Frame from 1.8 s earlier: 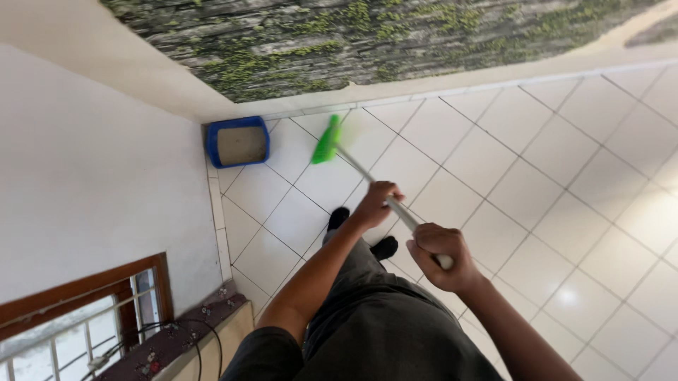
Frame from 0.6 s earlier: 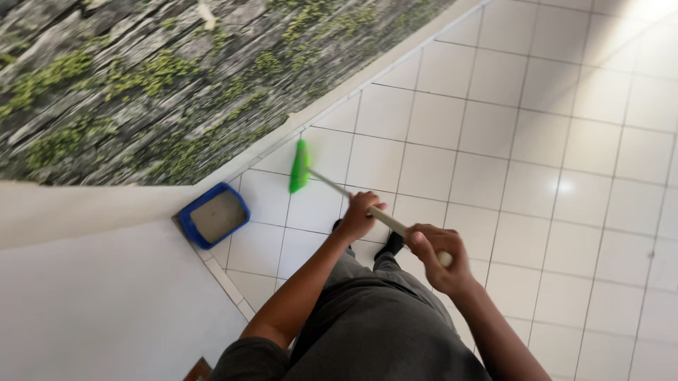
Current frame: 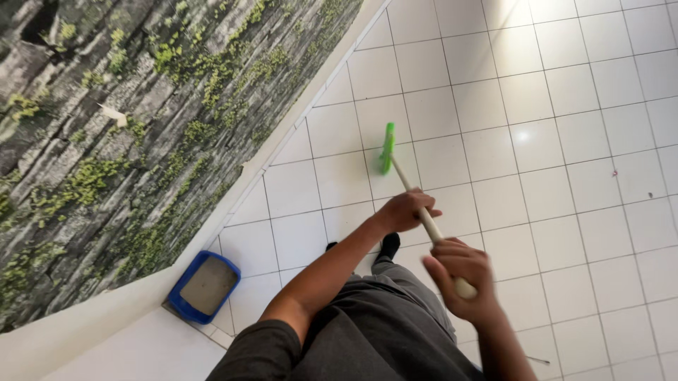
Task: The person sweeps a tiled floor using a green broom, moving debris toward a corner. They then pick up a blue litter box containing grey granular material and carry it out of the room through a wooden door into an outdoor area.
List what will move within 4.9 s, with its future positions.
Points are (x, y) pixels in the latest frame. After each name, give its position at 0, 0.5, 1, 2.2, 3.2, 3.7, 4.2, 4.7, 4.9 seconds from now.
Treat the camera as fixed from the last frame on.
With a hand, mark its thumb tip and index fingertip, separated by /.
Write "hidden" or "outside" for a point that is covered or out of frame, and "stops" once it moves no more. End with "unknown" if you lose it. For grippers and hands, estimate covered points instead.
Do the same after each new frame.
green broom with cream handle: (389, 149) (257, 203) (349, 92) outside outside outside (531, 9) outside outside
left hand: (439, 214)/(423, 214) (342, 197)/(339, 206) (415, 139)/(411, 144) (473, 64)/(454, 71) (535, 85)/(515, 80) (453, 86)/(441, 85) (493, 105)/(483, 98) (501, 64)/(481, 58) (454, 60)/(442, 56)
right hand: (426, 257)/(440, 281) (378, 190)/(390, 213) (467, 129)/(493, 140) (569, 8)/(548, 20) outside/(588, 23) (528, 32)/(519, 51) (497, 32)/(505, 48) outside/(575, 13) outside/(520, 1)

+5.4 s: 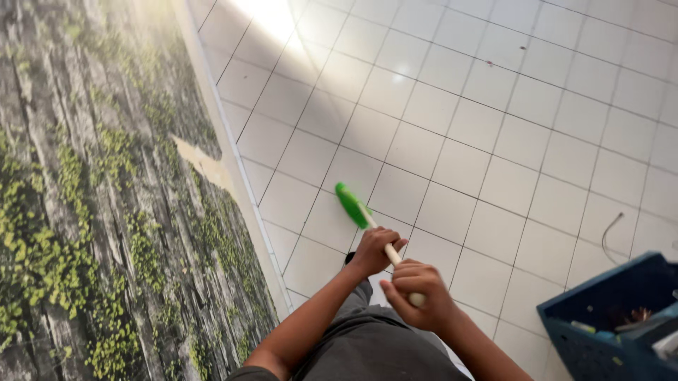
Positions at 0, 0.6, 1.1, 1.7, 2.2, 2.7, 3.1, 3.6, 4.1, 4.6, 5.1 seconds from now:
green broom with cream handle: (353, 204) (429, 246) outside (436, 237) (443, 256) outside (484, 351) (508, 315) outside outside (629, 333)
left hand: (405, 241)/(391, 249) (446, 326)/(432, 316) outside (396, 307)/(388, 300) outside/(400, 367) outside outside/(399, 374) outside/(437, 373) outside outside outside
right hand: (385, 284)/(406, 302) outside outside (389, 353)/(381, 367) outside outside outside outside outside outside outside

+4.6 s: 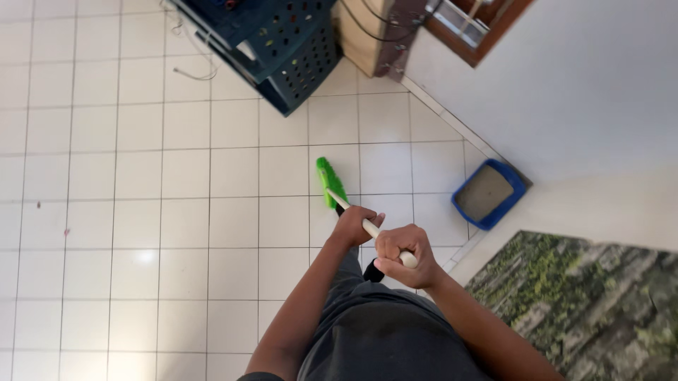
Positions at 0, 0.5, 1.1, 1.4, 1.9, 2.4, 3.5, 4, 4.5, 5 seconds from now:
green broom with cream handle: (329, 184) (194, 174) (280, 53) outside outside (409, 125) stops
left hand: (383, 216)/(369, 228) (317, 171)/(314, 175) (375, 82)/(365, 75) (428, 34)/(422, 8) (435, 25)/(431, 18) (451, 38)/(448, 36) (476, 161)/(472, 163) (456, 189)/(454, 190) (446, 190)/(443, 193) (440, 185)/(438, 187)
right hand: (377, 260)/(405, 263) (345, 137)/(356, 139) (387, 34)/(386, 40) outside outside (524, 44)/(536, 36) (490, 225)/(491, 227) (462, 224)/(462, 227) (467, 217)/(462, 219) (469, 211)/(468, 211)

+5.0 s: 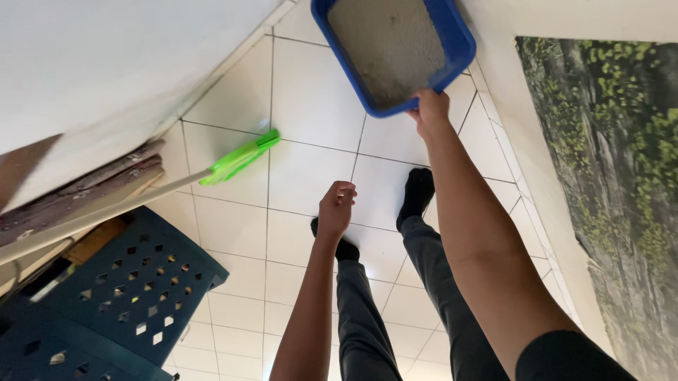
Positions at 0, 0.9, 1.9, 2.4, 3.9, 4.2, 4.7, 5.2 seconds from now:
blue litter box: (392, 48) (359, 374) outside outside outside outside outside outside
left hand: (350, 190)/(354, 187) (278, 292)/(261, 275) outside outside outside outside outside outside
right hand: (417, 93)/(416, 91) (438, 380)/(437, 351) outside outside outside outside outside outside

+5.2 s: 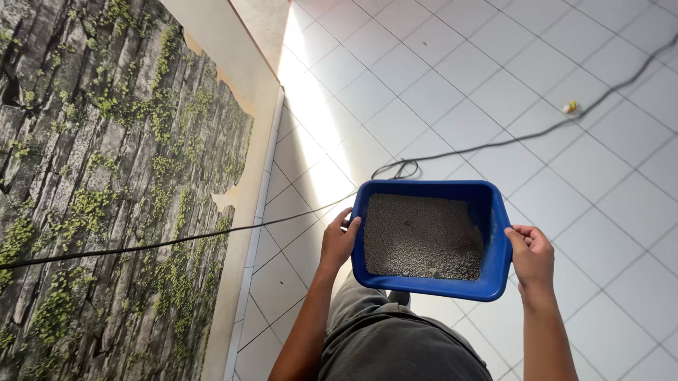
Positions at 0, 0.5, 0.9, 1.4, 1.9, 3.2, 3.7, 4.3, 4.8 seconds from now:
blue litter box: (429, 239) (447, 129) (501, 51) outside outside outside outside outside outside
left hand: (359, 219)/(351, 208) (382, 115)/(373, 112) (435, 36)/(426, 38) outside outside outside outside outside outside
right hand: (509, 228)/(508, 229) (527, 110)/(525, 112) (587, 33)/(582, 37) outside outside outside outside outside outside

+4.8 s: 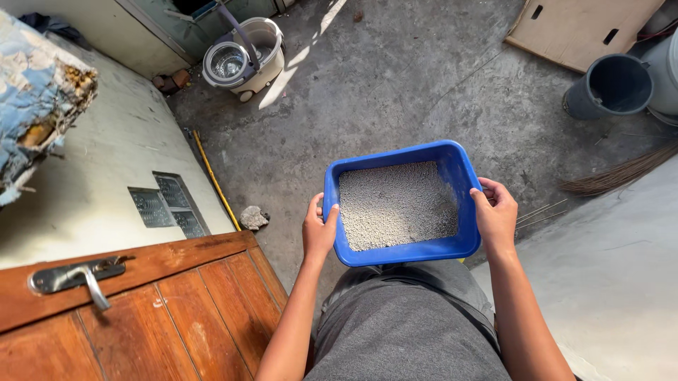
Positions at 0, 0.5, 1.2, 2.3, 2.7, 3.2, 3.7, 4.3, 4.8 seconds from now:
blue litter box: (403, 203) (371, 112) (313, 21) (330, 44) (330, 56) (331, 47) stops
left hand: (337, 207)/(324, 194) (313, 130)/(301, 125) (267, 53)/(260, 62) (304, 60)/(297, 64) (308, 67)/(302, 72) (305, 57)/(302, 68) (281, 60)/(278, 63) (249, 32)/(244, 34) (309, 175)/(305, 183)
right hand: (473, 190)/(478, 180) (424, 92)/(427, 85) outside (357, 31)/(363, 33) (356, 49)/(362, 49) (357, 38)/(359, 42) (336, 13)/(334, 11) outside (281, 46)/(270, 47)

